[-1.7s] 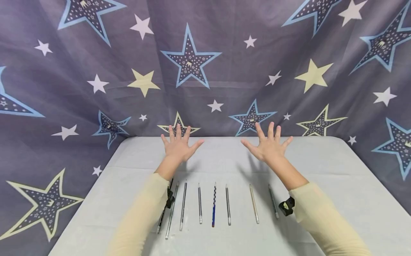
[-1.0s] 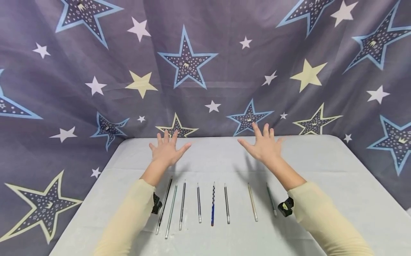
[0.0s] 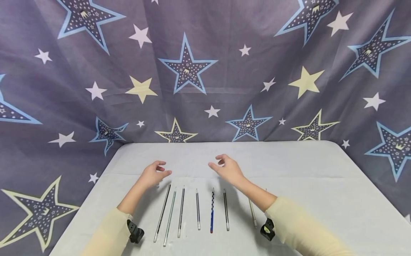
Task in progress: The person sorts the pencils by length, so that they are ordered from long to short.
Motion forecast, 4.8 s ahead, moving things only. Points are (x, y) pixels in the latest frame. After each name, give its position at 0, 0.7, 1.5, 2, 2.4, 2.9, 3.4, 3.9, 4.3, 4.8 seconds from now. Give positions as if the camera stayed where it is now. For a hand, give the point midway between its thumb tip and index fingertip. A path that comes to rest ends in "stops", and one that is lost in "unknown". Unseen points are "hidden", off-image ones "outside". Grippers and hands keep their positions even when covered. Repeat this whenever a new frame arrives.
green striped pencil: (170, 216) (170, 216) (170, 216) (170, 216) (170, 216) (170, 216) (171, 217) (172, 216) (174, 211) (175, 208)
left hand: (164, 166) (164, 182) (166, 186) (166, 187) (166, 187) (166, 187) (165, 187) (163, 187) (163, 185) (164, 179)
right hand: (209, 160) (180, 186) (169, 197) (168, 200) (167, 205) (165, 204) (167, 202) (167, 204) (168, 199) (169, 198)

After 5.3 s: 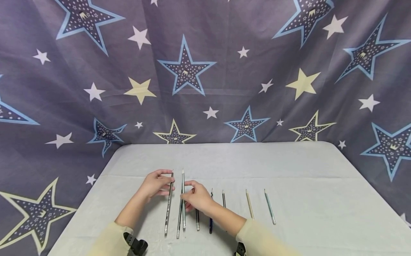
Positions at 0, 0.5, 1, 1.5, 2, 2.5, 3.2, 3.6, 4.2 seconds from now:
black striped pencil: (170, 203) (177, 197) (183, 191) (187, 184) (190, 173) (189, 164) stops
green striped pencil: (184, 200) (193, 195) (201, 190) (204, 189) (206, 188) (208, 189) (210, 188) (211, 187) (210, 180)
left hand: (169, 174) (176, 169) (181, 165) (185, 158) (186, 149) (185, 144) (185, 147) (185, 149) (186, 152)
right hand: (177, 188) (187, 181) (194, 179) (198, 178) (200, 179) (202, 178) (204, 179) (205, 177) (204, 169)

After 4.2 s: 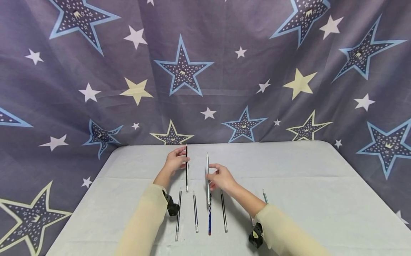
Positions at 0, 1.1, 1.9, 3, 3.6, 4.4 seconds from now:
green striped pencil: (209, 181) (202, 167) (200, 168) stops
left hand: (184, 153) (186, 153) (189, 155) (191, 158) stops
right hand: (203, 170) (198, 158) (196, 160) (196, 163) stops

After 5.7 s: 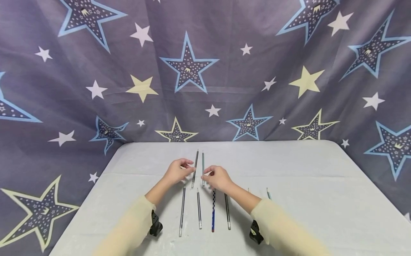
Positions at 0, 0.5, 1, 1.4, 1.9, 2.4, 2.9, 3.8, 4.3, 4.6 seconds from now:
dark striped pencil: (182, 210) (182, 210) (182, 210) (182, 210) (182, 210) (182, 211) (178, 210) (174, 207) (176, 204) (179, 201)
blue patterned pencil: (213, 210) (213, 210) (213, 210) (213, 210) (213, 210) (215, 210) (215, 209) (217, 208) (220, 207) (223, 202)
left hand: (190, 166) (188, 177) (181, 185) (181, 190) (181, 191) (182, 192) (180, 191) (177, 188) (177, 184) (180, 179)
right hand: (199, 174) (206, 186) (209, 193) (209, 193) (208, 195) (207, 197) (208, 198) (212, 199) (213, 198) (215, 196)

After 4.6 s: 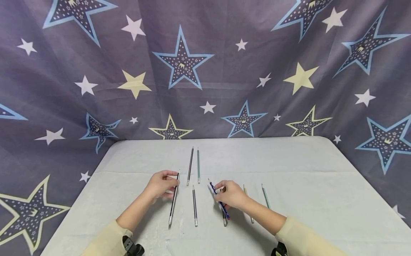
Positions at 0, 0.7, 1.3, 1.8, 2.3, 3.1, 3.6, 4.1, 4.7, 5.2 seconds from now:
dark striped pencil: (174, 199) (191, 191) (206, 184) (211, 182) (212, 181) (212, 177) (211, 166) (209, 164) (207, 166) (209, 167)
blue patterned pencil: (219, 199) (231, 190) (233, 184) stops
left hand: (175, 177) (190, 170) (203, 164) (208, 163) (208, 163) (208, 159) (206, 151) (205, 148) (203, 152) (205, 154)
right hand: (211, 193) (222, 182) (225, 177) stops

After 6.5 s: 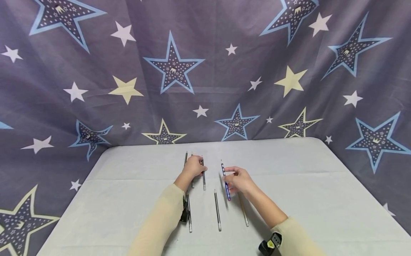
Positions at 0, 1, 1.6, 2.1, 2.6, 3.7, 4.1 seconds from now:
blue patterned pencil: (225, 180) (219, 173) (215, 170) (212, 171) stops
right hand: (219, 174) (213, 166) (209, 164) (207, 165) stops

